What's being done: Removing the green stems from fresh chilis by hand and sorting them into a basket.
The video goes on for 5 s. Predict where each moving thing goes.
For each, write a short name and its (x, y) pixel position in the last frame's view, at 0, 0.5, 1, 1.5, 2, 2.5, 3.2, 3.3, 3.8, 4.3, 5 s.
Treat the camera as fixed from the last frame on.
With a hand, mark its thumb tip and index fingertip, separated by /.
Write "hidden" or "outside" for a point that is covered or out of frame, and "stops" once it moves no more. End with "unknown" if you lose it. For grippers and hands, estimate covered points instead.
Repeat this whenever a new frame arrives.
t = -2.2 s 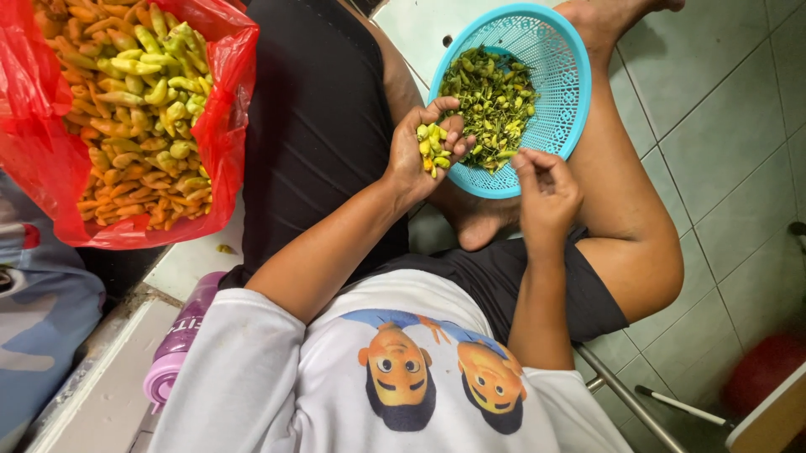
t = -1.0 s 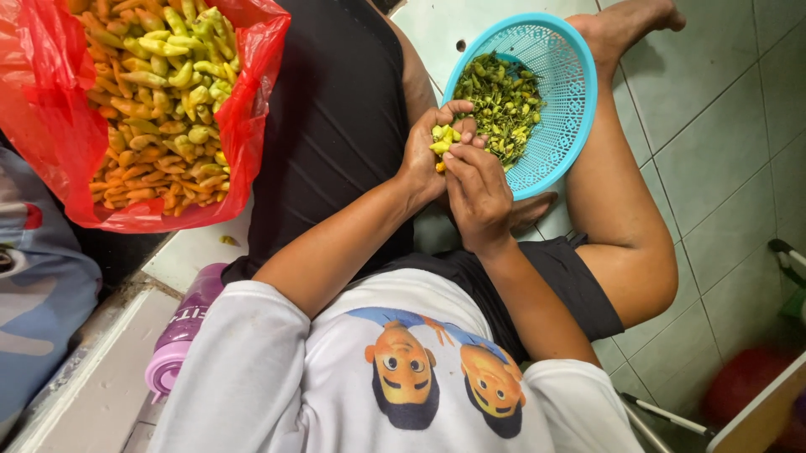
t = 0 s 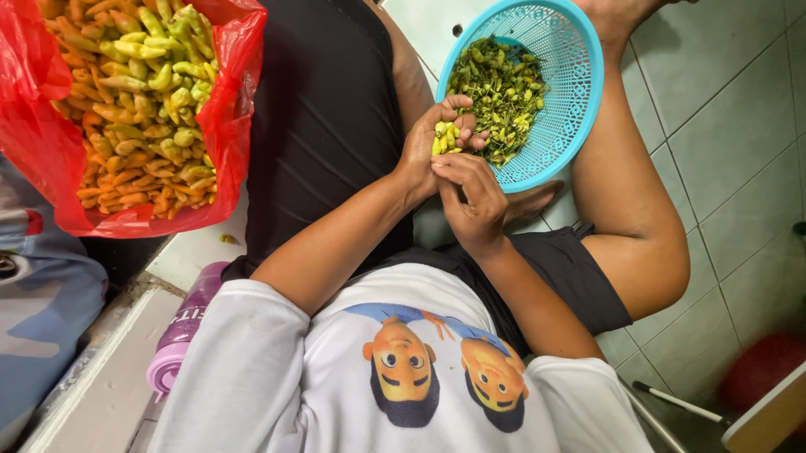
small yellow-green chili: hidden hidden (509, 122) (532, 121) (450, 165) hidden hidden hidden hidden hidden hidden
left hand: (456, 115)/(470, 102) (455, 111)/(468, 98) (455, 109)/(470, 96) (452, 107)/(468, 94) (450, 108)/(467, 96) (455, 111)/(470, 97) (449, 105)/(465, 89) (449, 104)/(465, 88) (447, 100)/(464, 86) stops
right hand: (435, 165)/(432, 166) (551, 122)/(555, 110) (500, 127)/(509, 107) (536, 126)/(544, 109) (453, 177)/(462, 175) (443, 188)/(445, 187) (500, 117)/(504, 108) (499, 119)/(500, 104) (499, 121)/(501, 118) (469, 130)/(467, 111) (451, 135)/(461, 145)

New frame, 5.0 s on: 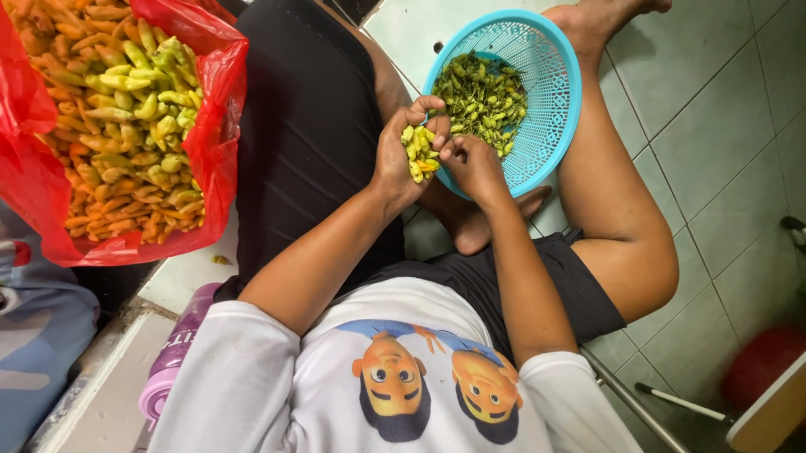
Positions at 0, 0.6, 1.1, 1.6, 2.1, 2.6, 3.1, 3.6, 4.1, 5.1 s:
small yellow-green chili: hidden (475, 173) (427, 168) hidden hidden hidden hidden hidden hidden hidden
left hand: (422, 118)/(439, 103) (421, 116)/(439, 103) (419, 118)/(437, 107) (438, 130)/(457, 120) (333, 133)/(366, 132) (256, 153)/(291, 133) (441, 171)/(467, 172) (427, 146)/(459, 149) (410, 130)/(432, 130) (414, 127)/(435, 123)
right hand: (434, 152)/(445, 160) (482, 173)/(476, 168) (425, 179)/(435, 162) (449, 141)/(434, 138) (399, 117)/(384, 115) (236, 77)/(216, 32) (528, 101)/(533, 85) (433, 145)/(462, 83) (482, 159)/(486, 119) (482, 122)/(483, 117)

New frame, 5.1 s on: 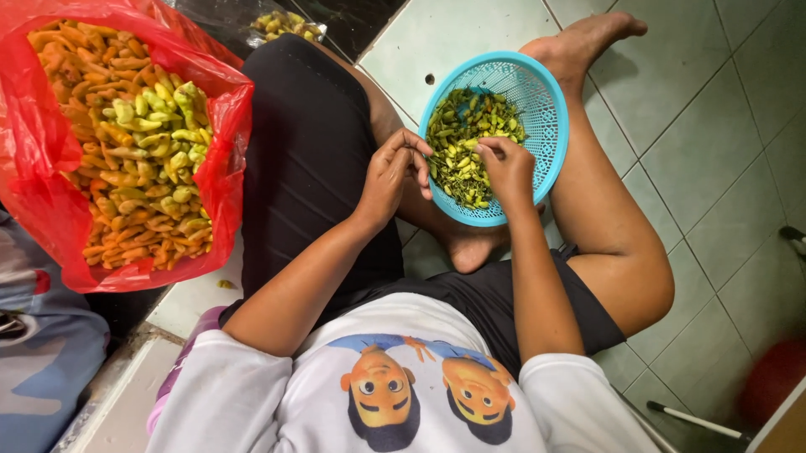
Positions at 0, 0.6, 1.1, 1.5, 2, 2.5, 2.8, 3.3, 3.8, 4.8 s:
small yellow-green chili: (475, 145) (451, 188) hidden hidden hidden hidden hidden hidden hidden hidden
left hand: (412, 153)/(431, 149) (442, 182)/(457, 181) (446, 194)/(452, 185) (447, 203)/(451, 186) (446, 209)/(447, 203) (445, 209)/(449, 195) (453, 215)/(453, 211) (455, 209)/(442, 227) (457, 212)/(449, 228) (454, 232)/(455, 225)
right hand: (477, 146)/(478, 141) (455, 193)/(459, 186) (450, 197)/(454, 195) (555, 169)/(578, 134) (561, 107)/(577, 59) (451, 214)/(449, 201) (446, 221)/(443, 207) (445, 238)/(441, 223) (430, 233)/(428, 213) (479, 195)/(481, 180)

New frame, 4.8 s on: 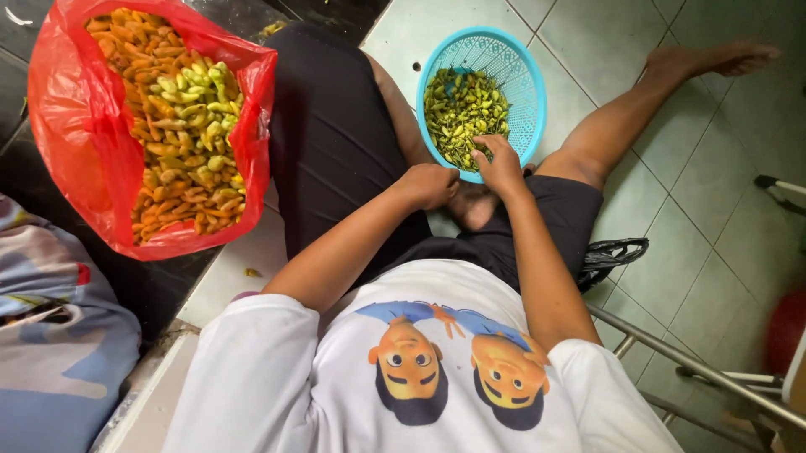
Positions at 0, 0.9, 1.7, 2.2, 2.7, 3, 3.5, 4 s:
blue plastic basket: (481, 104) (481, 104) (481, 104) (481, 104) (481, 104) (481, 104) (491, 110) (483, 179)
small yellow-green chili: hidden hidden (525, 149) (473, 158) hidden hidden hidden hidden
left hand: (459, 182)/(459, 180) (459, 185)/(461, 183) (462, 180)/(463, 179) (462, 157)/(472, 160) (460, 151)/(464, 152) (460, 150)/(465, 154) (446, 127)/(456, 138) (431, 100)/(436, 119)
right hand: (476, 150)/(475, 137) (455, 138)/(453, 127) (519, 155)/(535, 128) (474, 168)/(475, 162) (461, 172)/(463, 168) (467, 170)/(465, 170) (521, 148)/(558, 123) (545, 207)/(571, 175)

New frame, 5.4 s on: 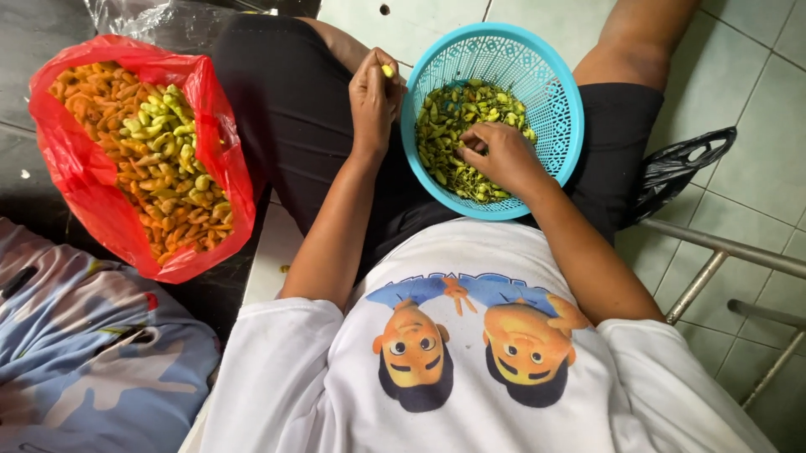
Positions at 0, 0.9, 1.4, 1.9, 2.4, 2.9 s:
small pale green chili: (388, 70) (399, 82) (421, 95) (457, 104) (443, 98) (424, 84)
small yellow chili: hidden (462, 122) (434, 116) (437, 114) (440, 112) (443, 110)
left hand: (379, 59)/(396, 82) (393, 69)/(409, 91) (423, 94)/(435, 99) (452, 101)/(468, 112) (448, 95)/(457, 104) (439, 83)/(443, 99)
right hand: (460, 153)/(463, 144) (471, 130)/(466, 111) (444, 116)/(436, 104) (459, 121)/(460, 115) (463, 118)/(467, 114) (492, 90)/(494, 64)

